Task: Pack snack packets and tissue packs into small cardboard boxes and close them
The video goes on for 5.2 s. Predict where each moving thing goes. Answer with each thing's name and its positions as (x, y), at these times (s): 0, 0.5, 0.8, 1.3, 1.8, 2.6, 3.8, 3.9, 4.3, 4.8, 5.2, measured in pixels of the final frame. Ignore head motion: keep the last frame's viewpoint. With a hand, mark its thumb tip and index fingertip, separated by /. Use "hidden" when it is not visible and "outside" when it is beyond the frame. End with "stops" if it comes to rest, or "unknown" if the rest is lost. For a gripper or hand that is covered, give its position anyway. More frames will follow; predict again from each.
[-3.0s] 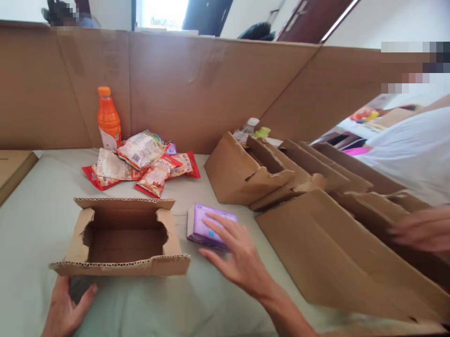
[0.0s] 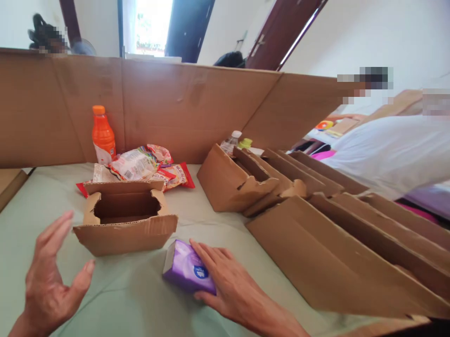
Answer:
purple tissue pack: (190, 268) (192, 181) (124, 198) (125, 222) (122, 222) (126, 208) hidden hidden hidden hidden hidden
small cardboard box: (127, 220) (125, 220) (123, 228) (123, 219) (124, 224) (133, 221) (114, 267) (115, 266) (110, 271) outside outside
left hand: (91, 255)/(74, 220) (106, 235)/(115, 227) (84, 242)/(90, 244) (86, 241)/(94, 254) (87, 239)/(94, 251) (94, 225)/(85, 202) unknown
right hand: (198, 290)/(185, 241) (195, 201)/(191, 163) (131, 215)/(120, 178) (139, 226)/(125, 211) (133, 228)/(122, 213) (166, 212)/(164, 175) (158, 266)/(144, 230) (158, 266)/(145, 231) (151, 266)/(138, 237) (51, 242)/(51, 220) outside

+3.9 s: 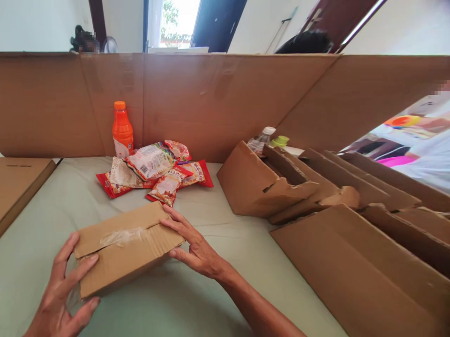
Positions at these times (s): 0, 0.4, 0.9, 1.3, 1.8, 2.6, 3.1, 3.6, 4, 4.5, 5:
small cardboard box: (127, 247) (125, 251) (44, 248) (2, 189) (23, 162) (40, 152) stops
small cardboard box: (362, 271) (362, 271) (362, 271) (362, 271) (362, 271) (362, 271) (362, 271) (362, 271) (362, 271) (362, 271) (291, 254)
red and white snack packet: (168, 185) (168, 185) (168, 185) (168, 185) (168, 185) (168, 185) (168, 185) (151, 188) (168, 201) (162, 191) (162, 191)
left hand: (88, 286)/(95, 259) (76, 302)/(80, 274) (13, 289)/(3, 270) outside (13, 169)/outside (135, 256)/(142, 238) (161, 275)/(171, 262) (142, 230)/(141, 225) (153, 209)/(148, 199) (129, 214)/(120, 204) (127, 246)/(124, 225)
right hand: (167, 254)/(156, 220) (160, 254)/(149, 226) (74, 220)/(74, 202) (24, 187)/(30, 172) (67, 235)/(60, 228) (160, 248)/(155, 246) (164, 184)/(164, 188) (167, 182)/(172, 185) (192, 192)/(186, 188) (237, 215)/(236, 206) (288, 249)/(281, 241)

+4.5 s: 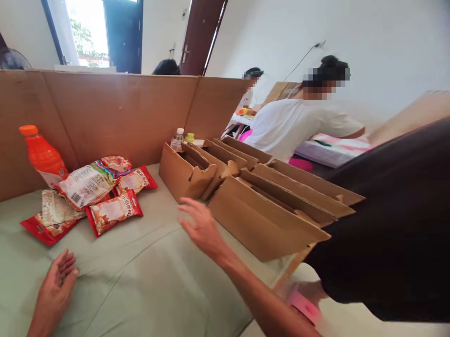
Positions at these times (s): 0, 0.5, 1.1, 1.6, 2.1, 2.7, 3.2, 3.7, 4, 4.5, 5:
small cardboard box: (264, 220) (220, 236) (92, 295) (98, 290) (104, 286) (110, 287) (97, 288) (107, 291) (116, 298) (111, 295) (114, 287)
red and white snack packet: (114, 212) (114, 212) (114, 212) (114, 212) (114, 212) (114, 212) (114, 216) (136, 180) (80, 273) (95, 248) (101, 277)
pink and red snack packet: (117, 166) (117, 166) (117, 166) (115, 171) (122, 245) (103, 303) (118, 284) (118, 284) (118, 284) (118, 284) hidden
left hand: (79, 263)/(69, 250) (85, 307)/(79, 277) outside/(32, 276) unknown
right hand: (180, 217)/(177, 208) (216, 233)/(212, 226) (101, 296)/(101, 287) (108, 166)/(111, 167) (110, 236)/(118, 241) (104, 319)/(98, 318) (124, 222)/(112, 206) (129, 187)/(132, 176) (79, 298)/(99, 264) (97, 264)/(103, 253) (119, 279)/(112, 267)

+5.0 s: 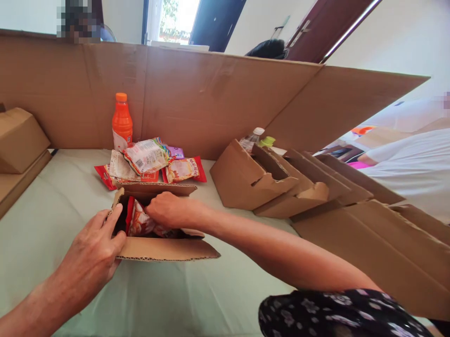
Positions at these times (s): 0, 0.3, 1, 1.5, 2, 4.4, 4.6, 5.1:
small cardboard box: (160, 227) (160, 227) (159, 217) (161, 217) (92, 242) hidden hidden (8, 169)
small cardboard box: (250, 176) (250, 176) (250, 176) (250, 176) (250, 176) (169, 218) (176, 204) (168, 212)
red and white snack packet: (144, 219) (140, 224) (161, 207) hidden hidden hidden hidden hidden
red and white snack packet: (184, 169) (184, 169) (184, 169) (184, 169) (184, 169) (184, 169) (184, 169) (212, 186)
left hand: (107, 244)/(120, 241) (109, 244)/(119, 244) (116, 220)/(113, 193) (114, 233)/(126, 212) (71, 289)/(69, 255) (128, 244)/(145, 245) (132, 237)/(142, 243) (129, 240)/(138, 243)
right hand: (158, 226)/(153, 217) (155, 230)/(135, 224) (201, 216)/(194, 197) (196, 242)/(185, 211) (143, 235)/(131, 216) (201, 240)/(194, 238) (197, 171)/(192, 163) (217, 186)/(218, 191)

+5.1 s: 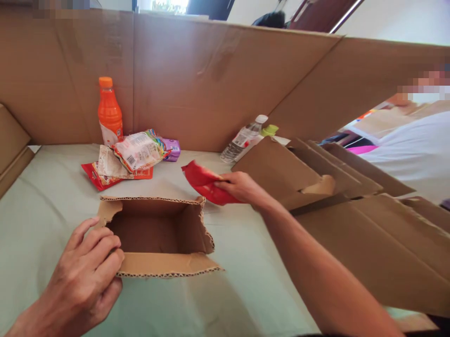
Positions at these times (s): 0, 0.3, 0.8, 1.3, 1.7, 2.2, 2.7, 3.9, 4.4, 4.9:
small cardboard box: (156, 236) (152, 242) (152, 257) (154, 244) (147, 230) (152, 227) (162, 231) (20, 142) stops
small cardboard box: (281, 174) (281, 174) (281, 174) (281, 174) (281, 174) (281, 174) (281, 174) (281, 174) (281, 174) (232, 198)
red and white snack packet: (210, 183) (350, 95) (153, 233) (150, 236) (148, 234) hidden hidden hidden hidden hidden
left hand: (115, 259)/(125, 263) (115, 254)/(121, 262) (109, 257)/(113, 268) (110, 254)/(123, 253) (108, 247)/(108, 214) (112, 230)/(121, 211) (114, 253)/(126, 230) unknown
right hand: (215, 182)/(216, 188) (291, 161)/(268, 166) (173, 222)/(170, 235) (158, 226)/(150, 221) (207, 289)/(186, 238) (188, 243)/(177, 212) (203, 253)/(192, 225) (37, 171)/(33, 173) (223, 151)/(225, 140) (244, 209)/(243, 214)

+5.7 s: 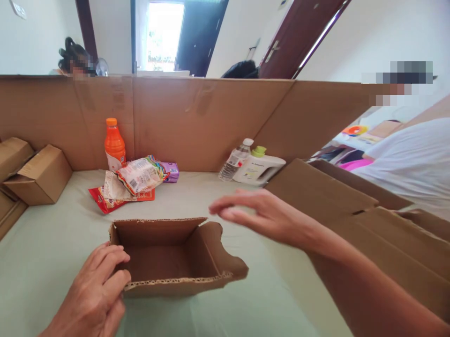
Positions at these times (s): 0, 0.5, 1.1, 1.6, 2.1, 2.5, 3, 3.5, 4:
small cardboard box: (172, 256) (173, 255) (173, 255) (181, 263) (174, 259) (174, 259) (165, 251) stops
clear multicolored snack bag: (141, 174) (138, 172) (241, 115) (170, 237) (151, 255) (146, 254) (161, 251) stops
right hand: (208, 215)/(200, 213) (149, 175)/(140, 167) (223, 182)/(210, 181) (222, 242)/(184, 239) (176, 254)/(170, 255) (167, 259)/(163, 253) (221, 279)/(217, 246) (209, 272)/(216, 236) (200, 267)/(205, 216)

